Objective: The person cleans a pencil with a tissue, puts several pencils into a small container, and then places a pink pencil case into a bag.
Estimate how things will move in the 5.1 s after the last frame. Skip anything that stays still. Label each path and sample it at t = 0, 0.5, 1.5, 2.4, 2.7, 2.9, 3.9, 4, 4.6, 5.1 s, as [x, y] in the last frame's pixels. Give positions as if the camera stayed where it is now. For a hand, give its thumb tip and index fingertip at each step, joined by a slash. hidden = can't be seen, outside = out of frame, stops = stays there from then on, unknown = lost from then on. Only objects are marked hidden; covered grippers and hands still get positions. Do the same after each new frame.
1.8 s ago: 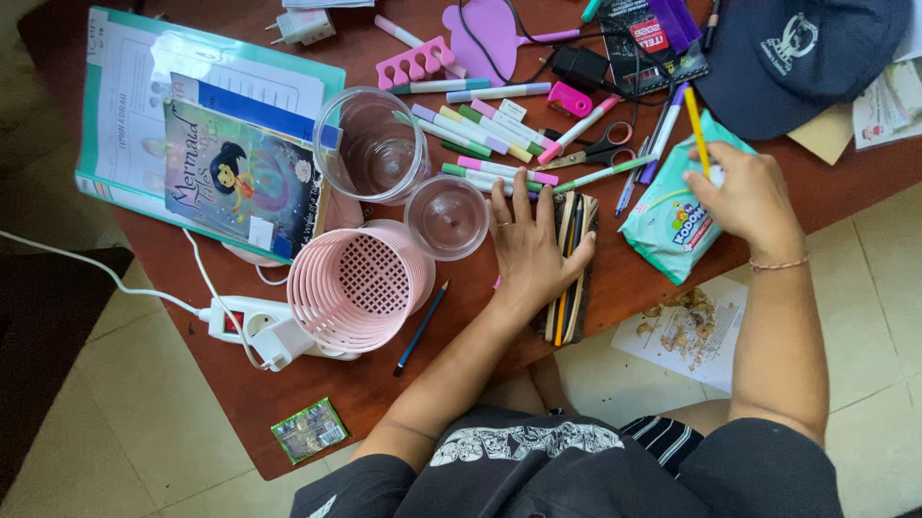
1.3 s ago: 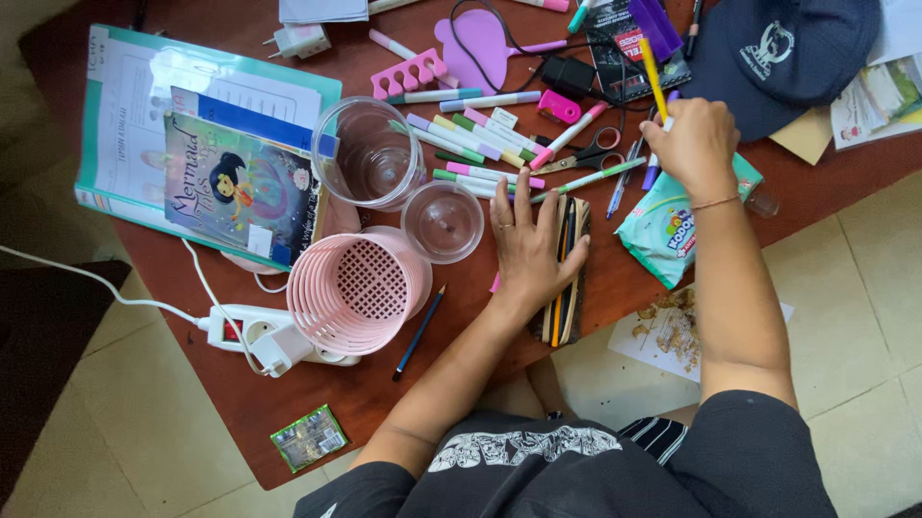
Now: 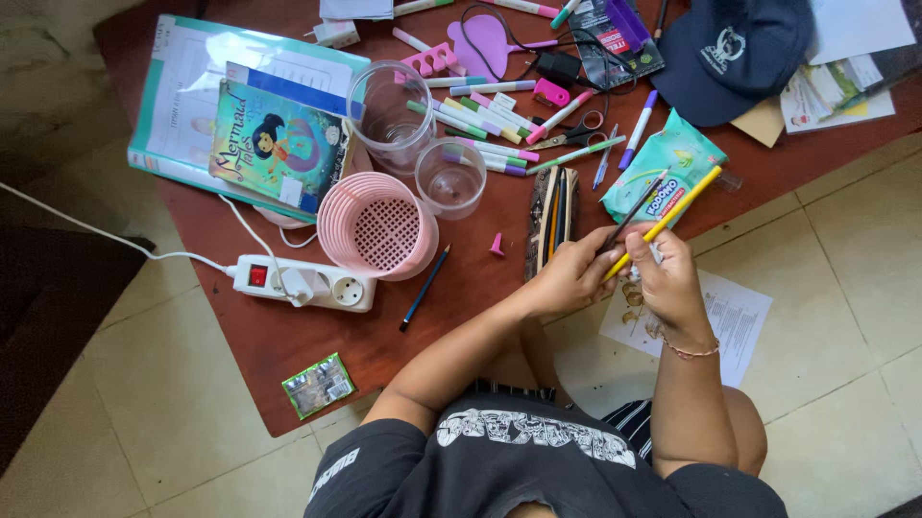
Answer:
yellow pencil: [664, 222] [640, 282] [725, 318] [725, 317] [727, 319] [723, 311] [724, 311] [721, 308] [669, 316] [613, 306]
dark brown pencil: [630, 219] [623, 257] [662, 303] [660, 301] [655, 297] [657, 295] [655, 295] [651, 294] [617, 269] [609, 246]
crumpled white tissue: [647, 259] [665, 270] [706, 295] [669, 326] [688, 320] [683, 313] [723, 283] [707, 292] [641, 327] [588, 368]
left hand: [612, 253]/[624, 235] [624, 289]/[615, 300] [647, 337]/[646, 359] [647, 340]/[646, 363] [646, 334]/[645, 357] [647, 335]/[645, 358] [648, 335]/[647, 355] [647, 334]/[647, 354] [623, 293]/[622, 305] [615, 279]/[610, 304]
right hand: [631, 235]/[620, 235] [635, 268]/[633, 247] [777, 281]/[722, 249] [686, 308]/[678, 293] [721, 323]/[694, 300] [700, 312]/[687, 294] [755, 289]/[732, 275] [734, 291]/[713, 283] [650, 321]/[633, 325] [598, 357]/[581, 366]

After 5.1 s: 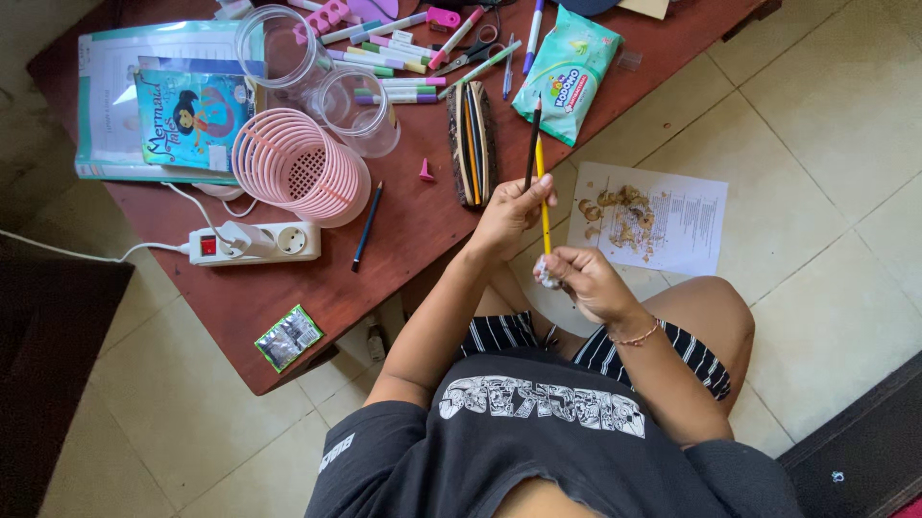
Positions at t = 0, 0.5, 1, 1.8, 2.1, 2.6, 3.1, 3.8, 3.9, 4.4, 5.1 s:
yellow pencil: [543, 199] [537, 195] [529, 194] [513, 189] [456, 170] [476, 154] [479, 139] stops
dark brown pencil: [532, 148] [524, 150] [507, 153] [499, 149] [449, 125] [476, 103] [551, 145] [540, 181] [537, 170] [455, 140] [490, 171]
crumpled white tissue: [546, 272] [544, 259] [552, 270] [551, 270] [568, 265] [580, 257] [563, 169] [644, 133] [589, 157] [540, 160] [523, 124]
left hand: [545, 178]/[549, 204] [537, 174]/[543, 199] [527, 175]/[536, 198] [508, 170]/[516, 190] [454, 150]/[461, 173] [480, 135]/[463, 134] [534, 182]/[545, 200] [535, 211]/[550, 227] [533, 204]/[551, 202] [464, 169]/[479, 164] [496, 171]/[498, 161]
right hand: [551, 259]/[540, 272] [545, 246]/[536, 257] [545, 233]/[536, 247] [541, 244]/[529, 258] [553, 236]/[550, 244] [572, 227]/[565, 234] [586, 170]/[581, 164] [646, 128]/[661, 126] [593, 158]/[610, 152] [531, 157]/[542, 153] [503, 196]/[504, 180]

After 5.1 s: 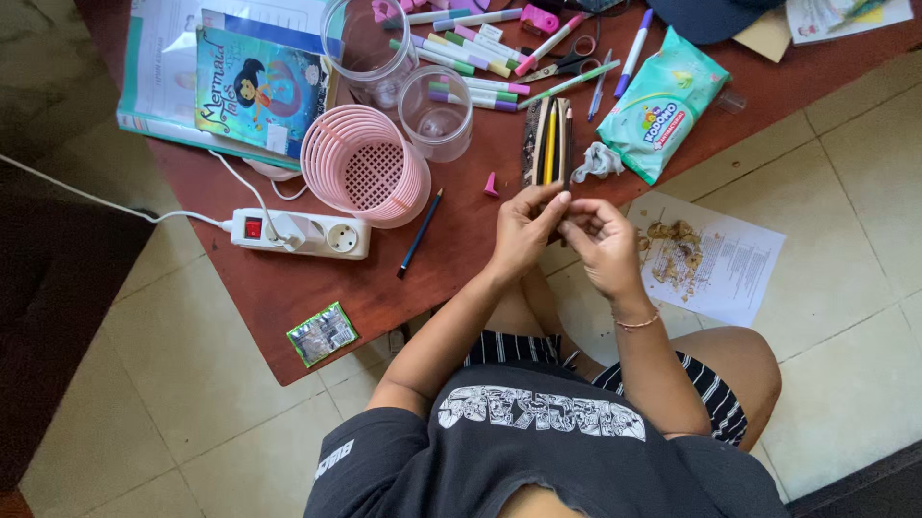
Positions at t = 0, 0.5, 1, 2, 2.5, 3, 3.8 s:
yellow pencil: [550, 147] [550, 147] [556, 127] [552, 155] stops
left hand: [563, 197]/[565, 184] [540, 172]/[528, 152] [543, 171]/[529, 155] [556, 196]/[548, 149] [550, 197]/[539, 162] [544, 186]/[529, 155] [503, 158]/[506, 160]
right hand: [565, 224]/[568, 207] [557, 227]/[560, 202] [552, 187]/[557, 173] [563, 146]/[580, 124] [564, 178]/[573, 159] [552, 169]/[589, 133] [572, 158]/[570, 140]

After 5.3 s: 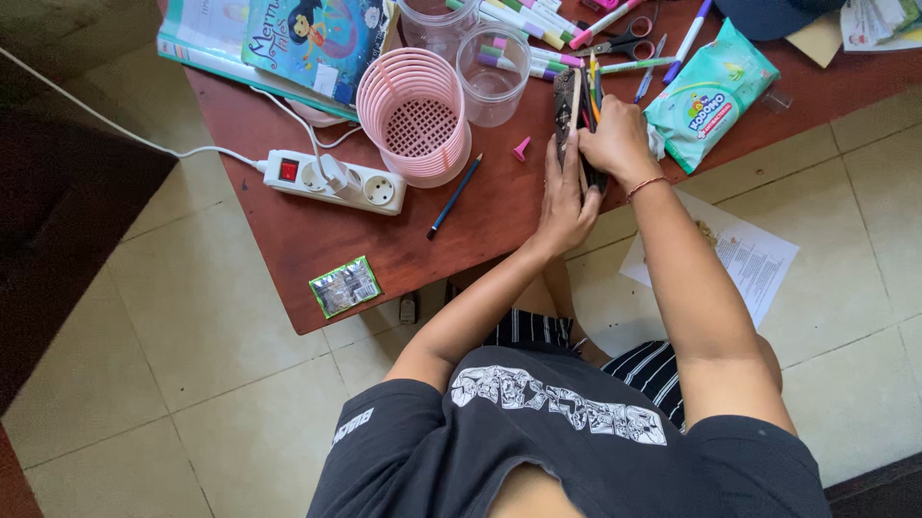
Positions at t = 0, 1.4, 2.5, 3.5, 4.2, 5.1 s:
brown patterned pencil case: [579, 132] [595, 122] [599, 129] stops
small clear plastic cup: [493, 75] [493, 75] [493, 75] [493, 75] [493, 75] [546, 152]
bunch of colored pencils: [592, 101] [594, 78] [557, 160] [522, 163] [551, 155] [758, 95]
left hand: [591, 187]/[568, 129] [608, 179]/[581, 141] [561, 190]/[575, 159] [563, 168]/[541, 163] [539, 142]/[538, 88] [549, 201]/[555, 187]
right hand: [581, 128]/[604, 116] [595, 107]/[612, 97] [532, 189]/[525, 171] [504, 185]/[513, 161] [529, 176]/[525, 158] [727, 73]/[718, 81]

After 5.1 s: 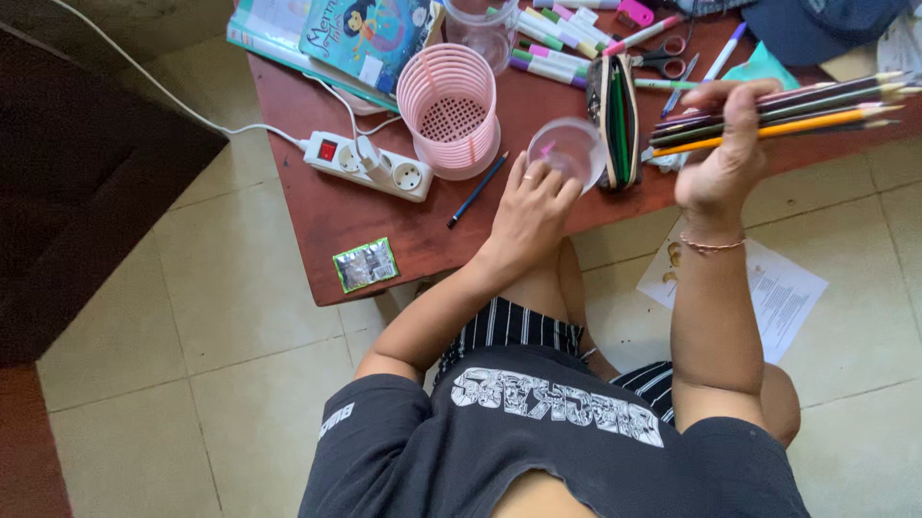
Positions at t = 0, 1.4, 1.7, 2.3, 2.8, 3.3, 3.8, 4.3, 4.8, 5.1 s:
small clear plastic cup: [565, 155] [549, 180] stops
bunch of colored pencils: [771, 118] [563, 155] [560, 156] [563, 154] [554, 154] stops
left hand: [564, 203]/[570, 189] [564, 158]/[575, 128] [578, 147]/[583, 120] [557, 97]/[587, 99] [532, 167]/[552, 139] [611, 246]/[618, 199] [625, 220]/[623, 171] [624, 219]/[629, 170] [621, 218]/[634, 176] [621, 220]/[634, 177]
right hand: [739, 92]/[731, 100] [554, 174]/[561, 147] [565, 158]/[573, 126] [647, 109]/[642, 105] [600, 135]/[623, 132] [596, 141]/[628, 132] [596, 141]/[626, 132] [593, 144]/[622, 133] [585, 134]/[618, 132] [587, 134]/[618, 131]

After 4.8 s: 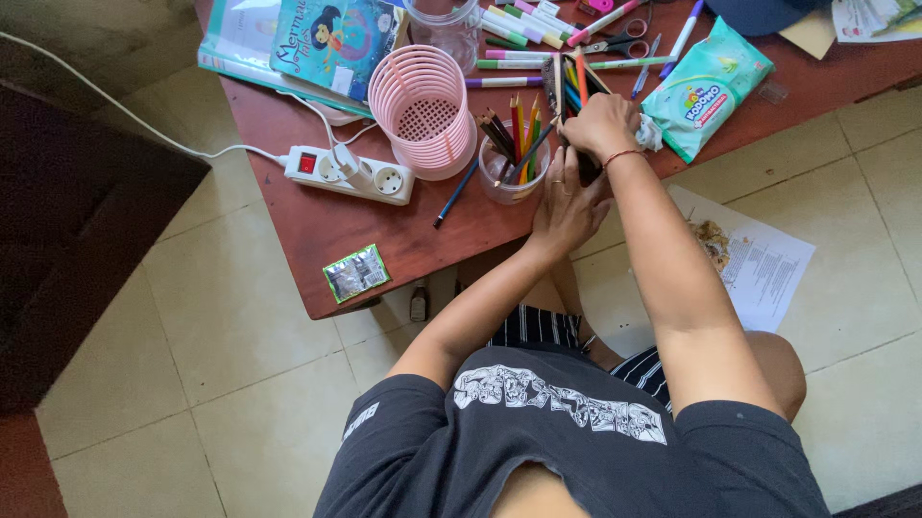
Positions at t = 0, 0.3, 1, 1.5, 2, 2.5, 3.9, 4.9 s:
bunch of colored pencils: [581, 86] [579, 89] [639, 124] [596, 208] [583, 215] [557, 119] [515, 138] [521, 130]
left hand: [605, 204]/[612, 162] [605, 206]/[613, 163] [601, 199]/[604, 156] [620, 195]/[637, 165] [609, 215]/[631, 216] [593, 140]/[582, 138] [533, 130]/[525, 110] [533, 172]/[498, 94]
right hand: [561, 126]/[593, 120] [563, 125]/[594, 120] [633, 152]/[638, 158] [591, 237]/[582, 226] [574, 250]/[567, 233] [551, 158]/[545, 124] [564, 145]/[563, 106] [520, 136]/[517, 105]

